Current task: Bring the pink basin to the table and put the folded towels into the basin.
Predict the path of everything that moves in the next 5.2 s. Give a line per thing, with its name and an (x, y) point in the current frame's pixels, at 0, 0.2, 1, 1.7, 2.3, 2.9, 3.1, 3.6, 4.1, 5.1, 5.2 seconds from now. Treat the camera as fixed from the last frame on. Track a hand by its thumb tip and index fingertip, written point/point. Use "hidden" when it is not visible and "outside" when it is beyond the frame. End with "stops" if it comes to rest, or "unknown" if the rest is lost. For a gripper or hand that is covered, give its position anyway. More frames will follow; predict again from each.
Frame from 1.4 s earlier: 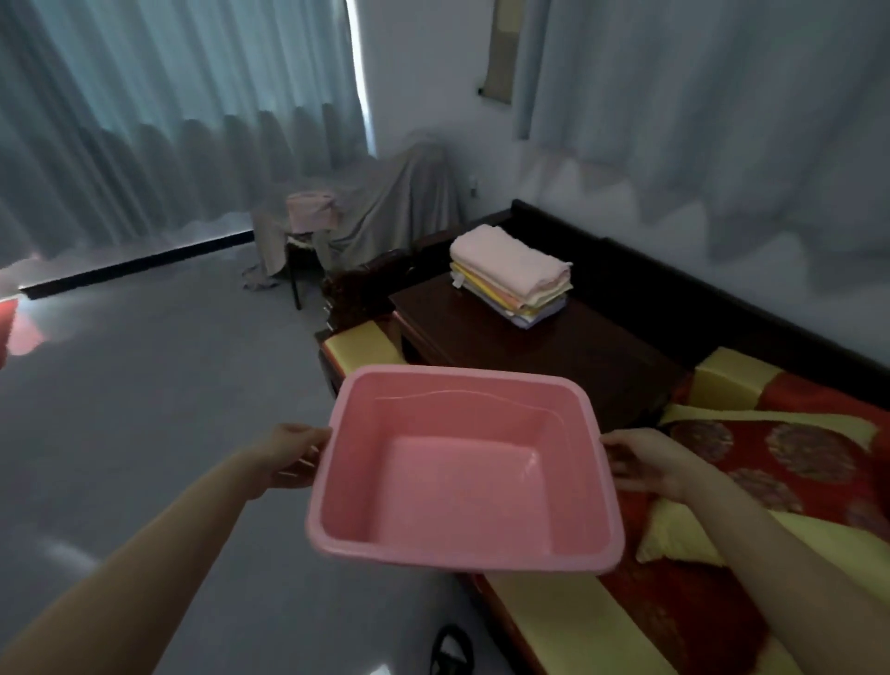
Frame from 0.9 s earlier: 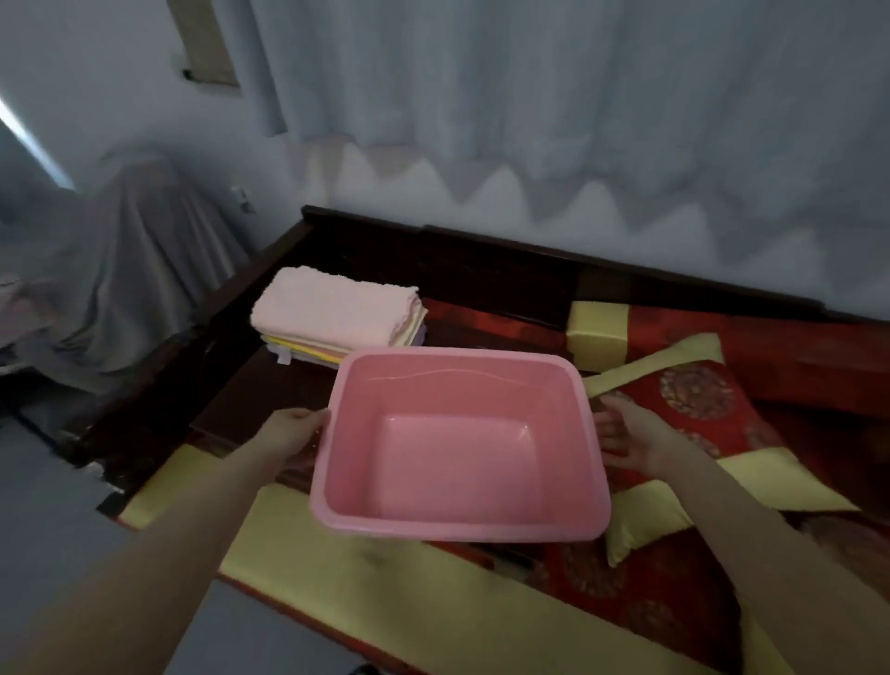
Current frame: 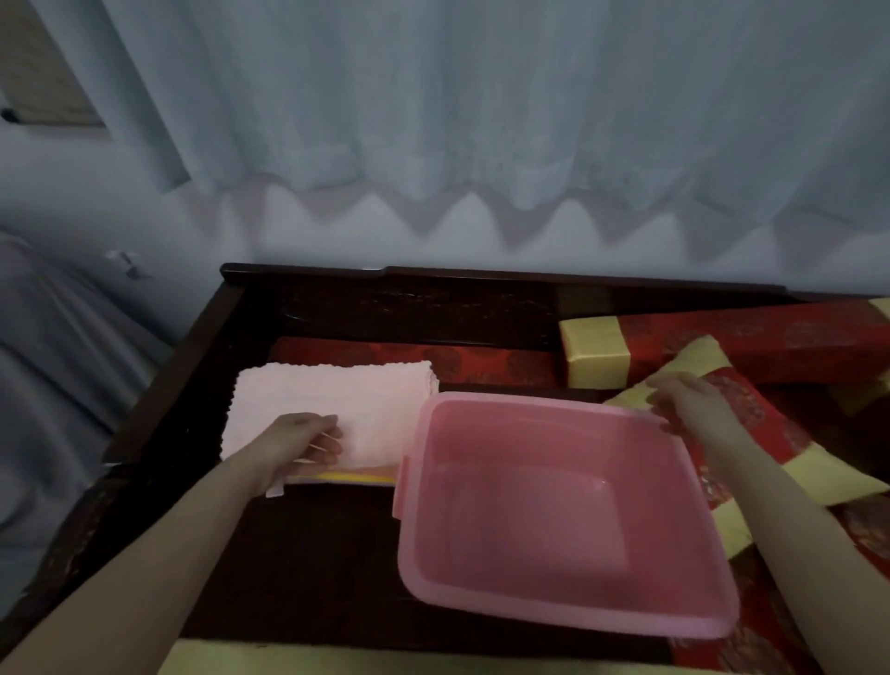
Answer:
pink plastic basin: (556, 512) (556, 512) (556, 512) (556, 512) (556, 512) (556, 512) (556, 512) (556, 512) (556, 512) (652, 560) (711, 593)
stack of folded towels: (334, 420) (334, 420) (310, 427) (269, 427) (340, 354) (567, 489) (548, 497) (545, 512) (536, 512) (641, 566) (697, 598)
left hand: (335, 419)/(341, 439) (259, 389)/(268, 402) (251, 409)/(261, 415) (207, 409)/(218, 416) (213, 334)/(246, 336) (489, 458)/(473, 466) (495, 469)/(471, 472) (491, 473)/(456, 409) (476, 543)/(469, 448) (505, 471)/(502, 473) (559, 478)/(553, 479)
right hand: (653, 381)/(644, 386) (490, 342)/(492, 342) (368, 418)/(392, 427) (328, 419)/(336, 428) (461, 321)/(465, 324) (659, 465)/(649, 470) (619, 479)/(614, 469) (621, 495)/(636, 438) (618, 552)/(615, 484) (840, 562)/(834, 556) outside

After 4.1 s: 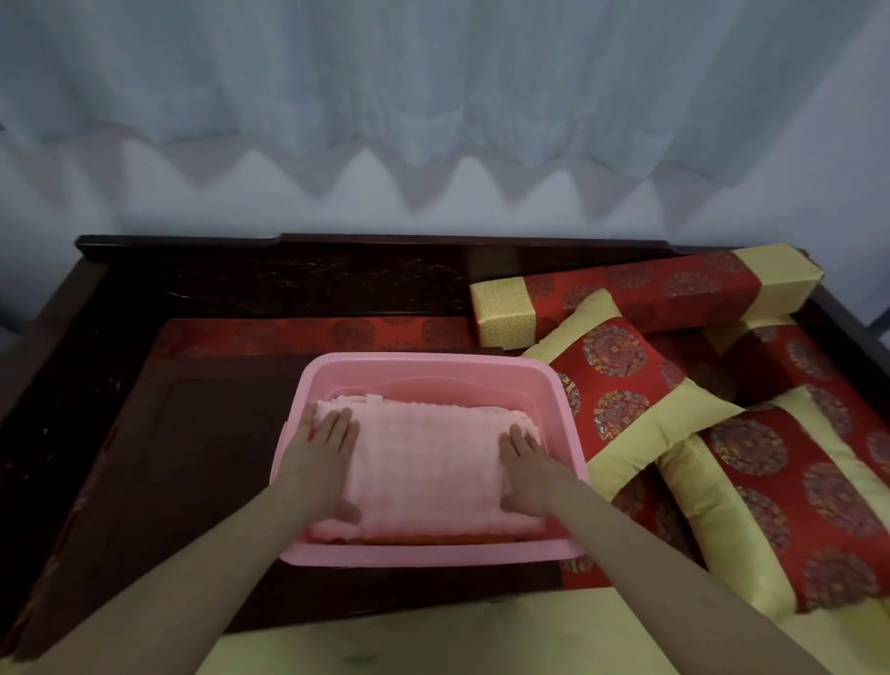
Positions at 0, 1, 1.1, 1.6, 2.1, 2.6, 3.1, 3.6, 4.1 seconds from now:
pink plastic basin: (430, 461) (525, 496) (575, 518) outside outside outside outside outside outside
stack of folded towels: (427, 468) (515, 503) (563, 523) outside outside outside outside outside outside
left hand: (366, 506)/(358, 412) (382, 429)/(383, 432) (434, 429)/(434, 431) (806, 560)/(773, 547) outside outside outside outside outside
right hand: (507, 495)/(506, 432) (683, 473)/(680, 469) (751, 514)/(746, 515) outside outside outside outside outside outside

